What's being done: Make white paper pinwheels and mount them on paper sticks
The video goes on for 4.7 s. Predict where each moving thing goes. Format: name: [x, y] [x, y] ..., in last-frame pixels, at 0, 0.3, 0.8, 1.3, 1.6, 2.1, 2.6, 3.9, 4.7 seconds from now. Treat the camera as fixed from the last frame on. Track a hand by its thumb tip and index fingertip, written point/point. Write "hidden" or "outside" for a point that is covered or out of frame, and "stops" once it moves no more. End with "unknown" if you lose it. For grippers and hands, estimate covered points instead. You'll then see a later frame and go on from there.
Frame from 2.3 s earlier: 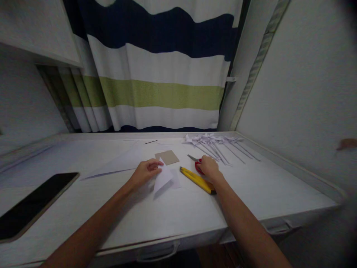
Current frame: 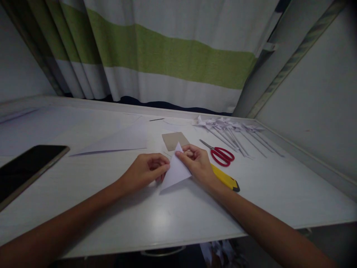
small white paper square: [176, 170] [181, 146] [180, 151] [181, 151] [180, 150] [183, 159] [183, 158] [180, 162] [180, 159]
left hand: [171, 168]/[171, 169] [178, 146]/[177, 148] [175, 147]/[174, 152] [173, 139]/[178, 156] [179, 153]/[177, 160] [180, 158]/[180, 160] [179, 153]/[179, 150] [176, 152]/[180, 144] [174, 151]/[180, 135]
right hand: [177, 154]/[179, 155] [181, 141]/[179, 141] [185, 148]/[174, 143] [192, 150]/[179, 142] [189, 157]/[177, 145] [185, 157]/[184, 157] [186, 154]/[186, 157] [184, 161]/[186, 162] [183, 155]/[180, 156]

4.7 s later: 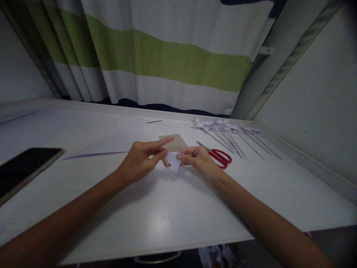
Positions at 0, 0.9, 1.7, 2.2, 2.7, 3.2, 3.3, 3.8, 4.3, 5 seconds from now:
small white paper square: [174, 162] [174, 158] [171, 158] [157, 143] [168, 154] [171, 161] [171, 161] [172, 156] [175, 158] [173, 154]
left hand: [168, 153]/[175, 137] [168, 152]/[173, 136] [165, 149]/[168, 134] [152, 134]/[151, 119] [163, 149]/[167, 138] [170, 167]/[162, 173] [171, 167]/[162, 174] [170, 141]/[172, 138] [176, 152]/[178, 143] [172, 160]/[175, 156]
right hand: [177, 157]/[175, 158] [176, 158]/[173, 163] [175, 172]/[169, 166] [174, 179]/[165, 159] [172, 161]/[172, 170] [173, 171]/[174, 181] [173, 170]/[176, 180] [178, 159]/[181, 169] [178, 153]/[179, 169] [179, 148]/[177, 163]

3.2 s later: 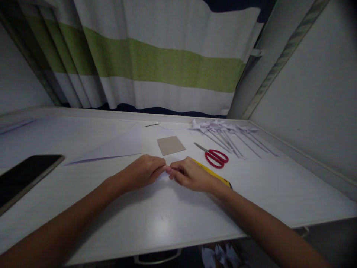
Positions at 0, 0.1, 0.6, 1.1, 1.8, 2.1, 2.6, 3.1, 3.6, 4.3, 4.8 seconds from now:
small white paper square: [168, 163] [168, 163] [169, 158] [171, 159] [169, 156] [167, 158] [167, 161] [169, 161] [169, 154] [165, 147] [158, 139]
left hand: [167, 169]/[160, 175] [168, 168]/[160, 176] [166, 143]/[169, 141] [172, 154]/[174, 145] [169, 162]/[172, 158] [170, 168]/[173, 162] [168, 171]/[171, 166] [165, 167]/[171, 165] [163, 159]/[164, 158] [157, 145]/[153, 139] [155, 148]/[152, 135]
right hand: [170, 173]/[172, 182] [170, 171]/[173, 181] [175, 160]/[178, 170] [174, 155]/[176, 170] [175, 150]/[174, 164] [170, 156]/[169, 172] [171, 162]/[171, 177] [170, 177]/[170, 178] [170, 168]/[167, 153] [172, 158]/[172, 161] [211, 155]/[215, 154]

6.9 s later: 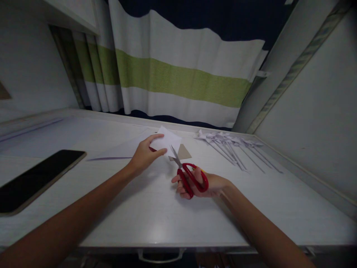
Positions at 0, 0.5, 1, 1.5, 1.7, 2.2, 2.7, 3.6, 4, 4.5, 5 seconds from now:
small white paper square: [168, 141] [167, 140] [167, 140] [166, 139] [166, 140] [164, 141] [174, 164] [167, 142] [164, 141] [163, 140] [162, 138]
red-handled scissors: [187, 173] [186, 172] [186, 172] [186, 171] [185, 170] [186, 169] [196, 158] [194, 158] [191, 162] [184, 164] [191, 160]
left hand: [168, 149]/[164, 136] [167, 149]/[164, 136] [167, 148]/[163, 136] [166, 148]/[163, 135] [165, 148]/[163, 136] [163, 149]/[161, 136] [169, 168]/[177, 156] [162, 150]/[162, 143] [158, 149]/[160, 141] [156, 148]/[158, 140] [155, 146]/[157, 139]
right hand: [196, 168]/[175, 182] [190, 164]/[176, 183] [185, 163]/[178, 182] [185, 163]/[180, 181] [184, 163]/[180, 180] [183, 164]/[184, 179] [186, 166]/[190, 162] [189, 157]/[189, 162] [182, 171]/[191, 164] [182, 171]/[181, 167] [180, 175]/[190, 157]

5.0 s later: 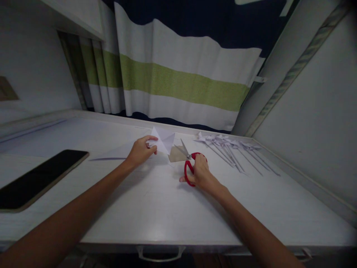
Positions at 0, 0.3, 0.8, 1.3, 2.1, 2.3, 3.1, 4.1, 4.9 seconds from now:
small white paper square: [163, 140] [163, 139] [166, 142] [168, 143] [170, 144] [171, 144] [170, 144] [169, 143] [169, 159]
red-handled scissors: [191, 162] [191, 167] [188, 172] [188, 171] [188, 171] [188, 171] [188, 171] [189, 170] [203, 155]
left hand: [156, 148]/[158, 141] [158, 146]/[159, 139] [160, 147]/[162, 141] [162, 149]/[164, 143] [164, 150]/[166, 144] [164, 150]/[166, 144] [164, 150]/[166, 143] [163, 150]/[165, 143] [160, 157]/[168, 155]
right hand: [180, 176]/[190, 159] [190, 162]/[181, 174] [187, 168]/[182, 184] [189, 164]/[185, 184] [189, 164]/[181, 184] [190, 163]/[182, 184] [189, 163]/[184, 183] [183, 163]/[185, 179] [193, 154]/[194, 161]

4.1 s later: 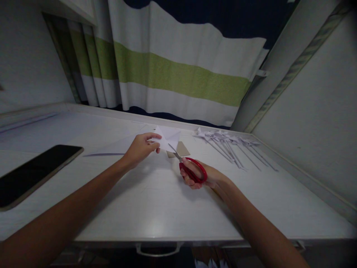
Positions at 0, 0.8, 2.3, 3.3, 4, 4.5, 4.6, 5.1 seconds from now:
small white paper square: [167, 138] [168, 154] [163, 136] stops
red-handled scissors: [187, 165] [203, 150] [192, 156] [187, 167] stops
left hand: [161, 145]/[163, 138] [158, 153]/[166, 151] [158, 143]/[159, 135] [162, 144]/[162, 136] stops
right hand: [182, 158]/[183, 175] [192, 150]/[193, 156] [181, 170]/[188, 153] [190, 157]/[184, 182] [191, 156]/[182, 181] [191, 155]/[181, 181] [190, 156]/[181, 179] [190, 156]/[179, 177]

